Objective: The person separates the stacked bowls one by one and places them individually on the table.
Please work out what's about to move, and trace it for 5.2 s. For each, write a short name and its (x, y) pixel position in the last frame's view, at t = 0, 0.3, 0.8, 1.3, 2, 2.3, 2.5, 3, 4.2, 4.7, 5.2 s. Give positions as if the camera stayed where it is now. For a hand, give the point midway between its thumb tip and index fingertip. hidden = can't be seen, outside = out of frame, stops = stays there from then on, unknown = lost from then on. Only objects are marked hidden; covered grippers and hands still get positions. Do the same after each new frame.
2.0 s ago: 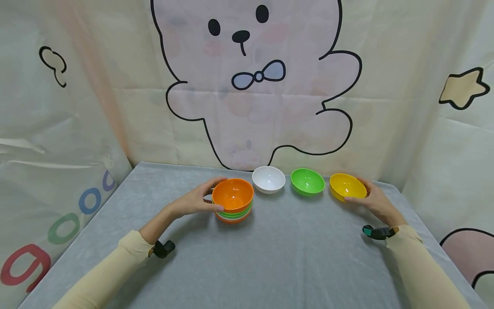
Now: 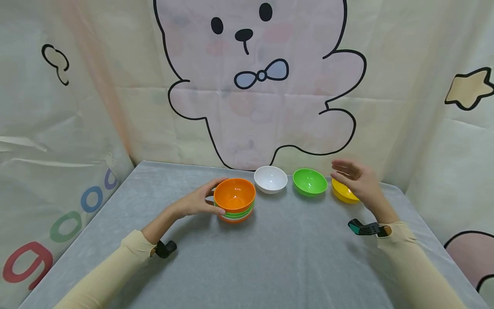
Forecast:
orange plastic bowl: (235, 196) (235, 196) (235, 196) (235, 196) (235, 196) (235, 196) (234, 195) (234, 195) (244, 185) (269, 178) (283, 184)
right hand: (338, 169) (322, 173) (303, 183) (286, 187) (256, 192) (245, 193) (243, 193) (240, 193) (251, 184) (276, 178) (289, 183)

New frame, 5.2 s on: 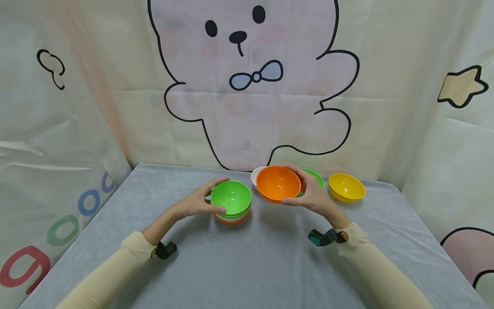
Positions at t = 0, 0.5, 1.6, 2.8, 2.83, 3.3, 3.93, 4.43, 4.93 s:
orange plastic bowl: (279, 184) (293, 187) (336, 190) (387, 194) (388, 195) stops
right hand: (285, 183) (300, 186) (344, 191) (396, 195) (397, 195) (403, 195) stops

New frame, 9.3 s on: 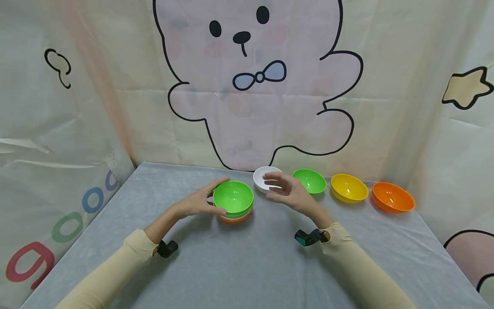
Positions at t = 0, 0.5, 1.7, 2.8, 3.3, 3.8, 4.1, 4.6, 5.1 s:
green plastic bowl: (233, 197) (233, 197) (233, 198) (247, 186) (270, 183) (288, 185) (293, 190) (304, 196) (317, 202)
right hand: (269, 188) (249, 196) (240, 197) (254, 188) (277, 183) (295, 186) (300, 190) (312, 195) (327, 201)

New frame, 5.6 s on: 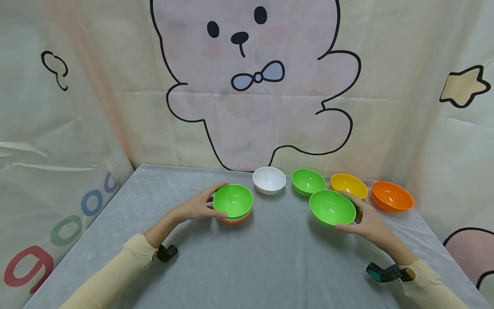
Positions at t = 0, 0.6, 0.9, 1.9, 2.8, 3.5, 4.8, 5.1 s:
green plastic bowl: (333, 209) (353, 214) (361, 217) (399, 228) (413, 234) stops
right hand: (341, 209) (363, 215) (370, 217) (410, 226) (422, 232) (428, 226) (411, 204) (397, 203)

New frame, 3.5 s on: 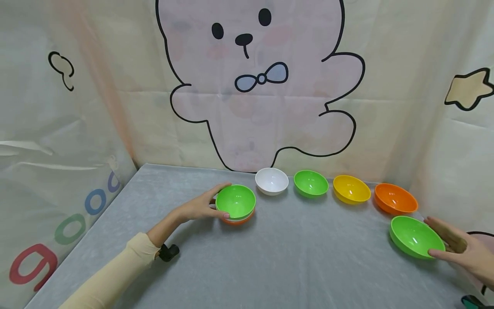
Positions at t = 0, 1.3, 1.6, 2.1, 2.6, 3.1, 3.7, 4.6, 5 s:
right hand: (432, 229) (416, 207) (401, 205) (373, 200) (354, 195) (333, 191) (312, 191) (281, 193) (263, 198)

